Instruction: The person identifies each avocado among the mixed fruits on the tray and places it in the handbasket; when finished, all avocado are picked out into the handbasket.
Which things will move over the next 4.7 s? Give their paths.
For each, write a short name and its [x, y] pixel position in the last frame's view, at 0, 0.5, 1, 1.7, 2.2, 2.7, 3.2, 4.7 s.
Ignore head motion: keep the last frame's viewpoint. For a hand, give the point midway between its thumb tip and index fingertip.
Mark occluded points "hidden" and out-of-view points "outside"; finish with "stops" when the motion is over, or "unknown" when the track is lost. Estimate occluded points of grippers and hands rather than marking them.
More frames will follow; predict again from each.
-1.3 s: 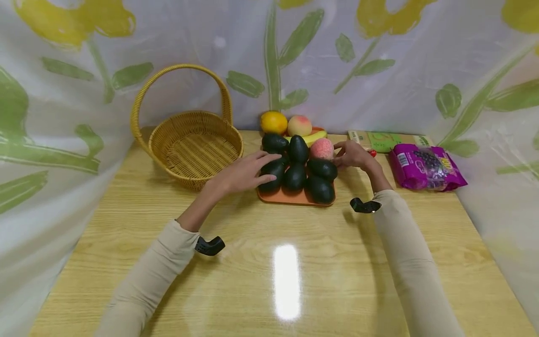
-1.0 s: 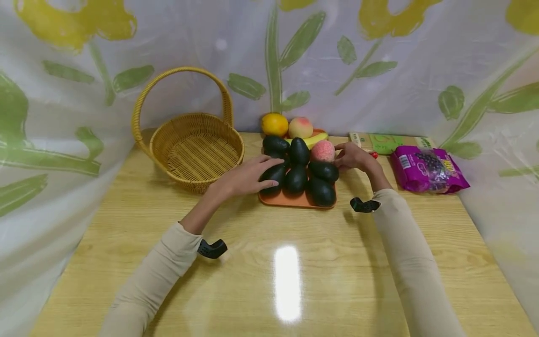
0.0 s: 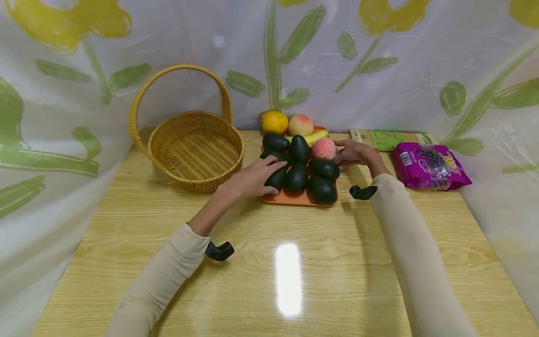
dark green avocado: [275, 180] [275, 179] [275, 173] [262, 149] [223, 119] [191, 121] [179, 135] [188, 134]
left hand: [277, 177] [277, 177] [275, 174] [264, 150] [225, 118] [190, 116] [175, 132] [184, 130]

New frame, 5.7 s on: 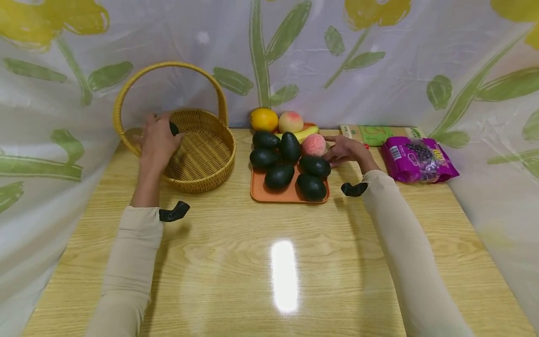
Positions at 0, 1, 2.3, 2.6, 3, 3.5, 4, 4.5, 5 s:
dark green avocado: [279, 176] [279, 176] [279, 176] [281, 176] [283, 177] [284, 176] [287, 168] [284, 158] [273, 141]
left hand: [176, 122] [236, 136] [291, 161] [286, 174] [286, 179] [286, 179] [288, 171] [285, 162] [276, 141]

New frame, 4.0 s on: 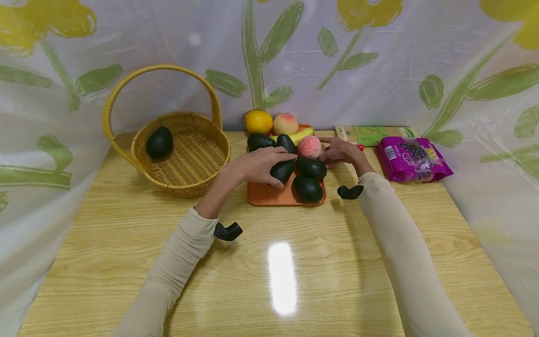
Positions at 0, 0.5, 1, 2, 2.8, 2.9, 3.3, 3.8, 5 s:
dark green avocado: [282, 170] [279, 159] [268, 143] [204, 103] [184, 121] [183, 123] [186, 132] [188, 134] [186, 137]
left hand: [283, 173] [280, 164] [271, 143] [207, 100] [183, 118] [183, 120] [182, 132] [185, 132] [196, 121]

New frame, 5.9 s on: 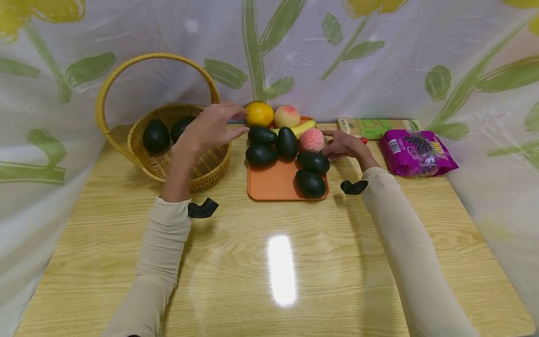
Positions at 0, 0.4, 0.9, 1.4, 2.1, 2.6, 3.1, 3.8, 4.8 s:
dark green avocado: [261, 155] [261, 155] [266, 156] [267, 158] [268, 164] [268, 156] [266, 148] [239, 132] [206, 126]
left hand: [242, 126] [258, 143] [267, 157] [267, 161] [266, 167] [267, 159] [269, 151] [244, 129] [208, 118]

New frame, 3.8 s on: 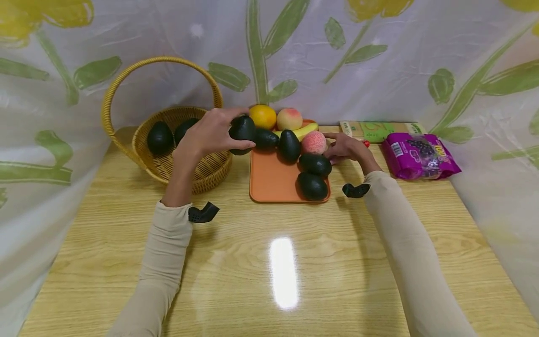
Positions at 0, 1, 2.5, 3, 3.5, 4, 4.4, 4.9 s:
dark green avocado: [242, 134] [209, 128] [208, 137] stops
left hand: [247, 131] [211, 121] [208, 134] [211, 132] [221, 126] [244, 131] [257, 136] [267, 144]

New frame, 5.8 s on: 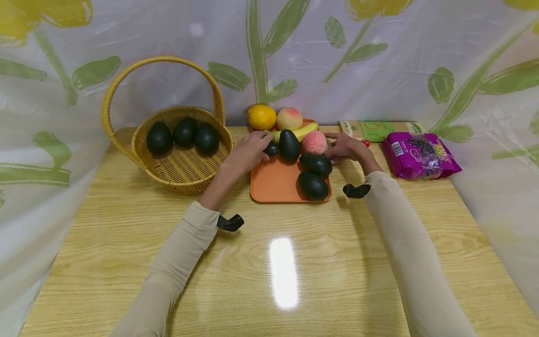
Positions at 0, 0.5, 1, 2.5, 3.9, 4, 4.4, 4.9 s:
dark green avocado: [269, 147] [265, 131] [252, 122] [183, 152] [180, 160] [179, 161] [181, 166] [181, 166]
left hand: [266, 148] [269, 126] [257, 121] [186, 150] [188, 150] [188, 151] [190, 151] [192, 149]

